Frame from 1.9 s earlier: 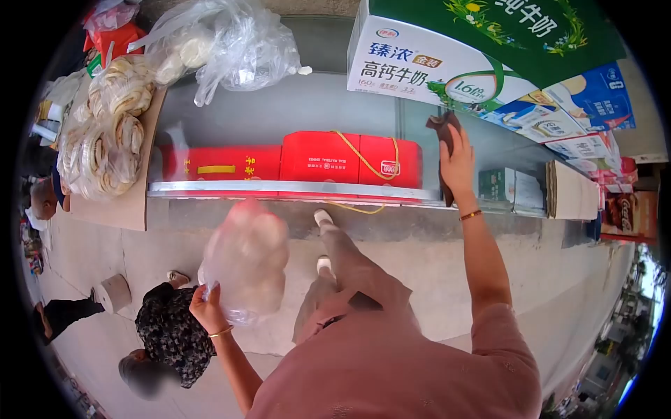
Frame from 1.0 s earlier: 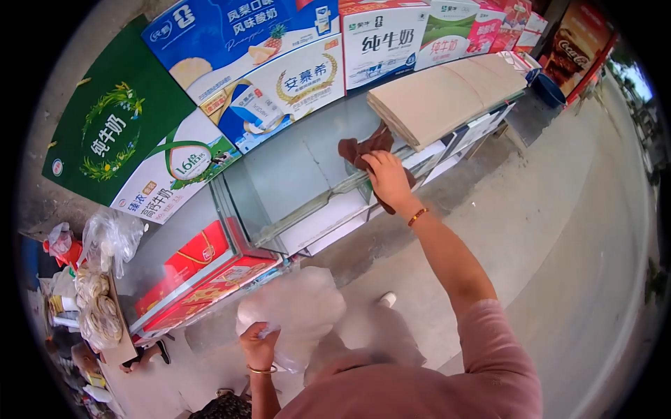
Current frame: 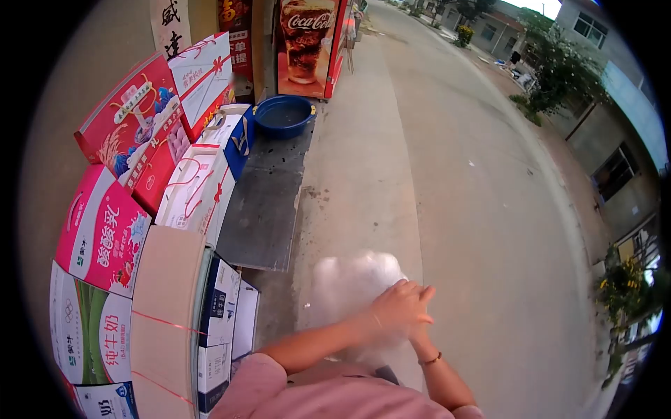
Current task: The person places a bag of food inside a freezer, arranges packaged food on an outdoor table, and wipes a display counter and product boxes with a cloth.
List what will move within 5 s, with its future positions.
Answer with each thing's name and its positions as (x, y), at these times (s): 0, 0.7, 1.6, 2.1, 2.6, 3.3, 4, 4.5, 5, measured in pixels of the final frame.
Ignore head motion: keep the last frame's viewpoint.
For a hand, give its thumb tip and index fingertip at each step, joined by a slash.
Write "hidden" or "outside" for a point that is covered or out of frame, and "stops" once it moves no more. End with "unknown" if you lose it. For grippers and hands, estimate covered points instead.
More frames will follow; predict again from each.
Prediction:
brown cleaning cloth: (402, 292) (409, 116) (317, 44) (244, 42) (181, 58) (119, 88) (107, 96) (105, 91) (99, 84)
translucent plastic bag of white buns: (354, 293) (394, 102) (306, 42) (232, 44) (188, 51) (122, 90) (99, 114) (90, 117) (88, 104)
left hand: (427, 319)/(428, 293) (342, 115)/(346, 119) (290, 52)/(289, 53) (229, 39)/(227, 40) (187, 53)/(182, 52) (122, 91)/(121, 91) (98, 115)/(97, 116) (87, 116)/(86, 118) (82, 108)/(82, 108)
right hand: (388, 298)/(397, 278) (420, 101)/(416, 103) (317, 38)/(315, 39) (242, 38)/(240, 40) (187, 50)/(186, 52) (117, 85)/(116, 87) (106, 95)/(104, 99) (105, 85)/(104, 89) (98, 79)/(97, 83)

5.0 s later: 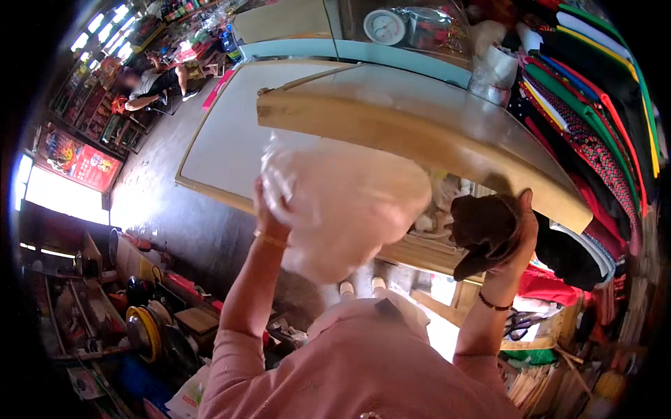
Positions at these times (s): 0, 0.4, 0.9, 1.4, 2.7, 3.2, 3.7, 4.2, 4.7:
brown cleaning cloth: (484, 230) (484, 228) (484, 231) (479, 229) (422, 289) (485, 258) (479, 248) (453, 295) outside
translucent plastic bag of white buns: (344, 204) (373, 189) (385, 185) (384, 186) hidden hidden hidden hidden hidden
white freezer lid with tan frame: (425, 131) (419, 121) (415, 122) (407, 122) (397, 159) (402, 158) (408, 161) (438, 185) hidden
left hand: (289, 187)/(293, 181) (361, 135)/(364, 131) (382, 174)/(373, 158) (393, 161)/(371, 140) (335, 229)/(354, 237) (321, 222)/(339, 252) (324, 222)/(339, 248) (396, 291)/(391, 303) outside
right hand: (529, 195)/(503, 195) (528, 190)/(504, 199) (532, 190)/(503, 195) (529, 192)/(496, 188) (453, 263)/(423, 269) (499, 234)/(499, 252) (498, 221)/(500, 234) (477, 302)/(470, 293) outside

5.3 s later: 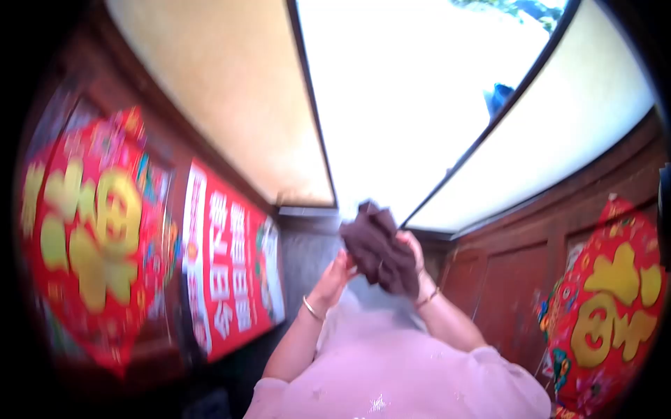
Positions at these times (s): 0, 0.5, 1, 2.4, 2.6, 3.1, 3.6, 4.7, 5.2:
brown cleaning cloth: (379, 249) (406, 105) (470, 62) (557, 68) (569, 75) (588, 97) (601, 121) (640, 188) (640, 193)
left hand: (341, 250)/(360, 248) (401, 81)/(407, 90) (467, 64)/(472, 63) (489, 64)/(487, 66) (522, 75)/(522, 77) (591, 101)/(593, 103) (604, 126)/(604, 125) (642, 189)/(642, 189) (640, 193)/(640, 195)
right hand: (399, 237)/(365, 239) (429, 111)/(423, 115) (478, 65)/(473, 63) (563, 70)/(562, 70) (573, 76)/(572, 78) (592, 102)/(594, 104) (607, 135)/(608, 138) (639, 184)/(639, 184) (640, 202)/(640, 203)

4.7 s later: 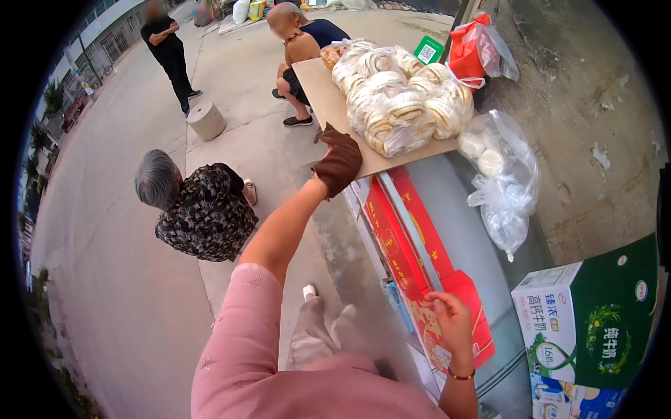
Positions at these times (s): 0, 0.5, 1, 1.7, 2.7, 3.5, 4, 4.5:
brown cleaning cloth: (338, 160) (337, 140) (324, 98) (319, 89) (310, 73) hidden hidden (318, 84)
left hand: (338, 143)/(335, 138) (347, 147)/(351, 139) (328, 94)/(329, 87) (319, 85)/(321, 81) (316, 72)/(315, 67) unknown
right hand: (434, 301)/(429, 295) (431, 199)/(433, 193) (424, 189)/(434, 180) stops

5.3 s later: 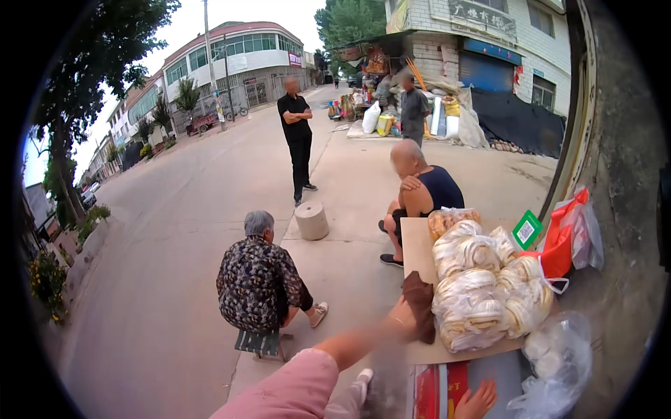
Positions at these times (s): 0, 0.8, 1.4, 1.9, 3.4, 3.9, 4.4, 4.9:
brown cleaning cloth: (418, 305) (422, 320) (427, 356) (437, 369) (417, 351) (407, 353) (413, 351) (354, 310)
left hand: (430, 314)/(437, 294) (430, 328)/(433, 317) (434, 371)/(447, 355) (442, 382)/(456, 371) (415, 368)/(431, 356) (418, 360)/(433, 346) (413, 364)/(424, 355) (369, 303)/(363, 305)

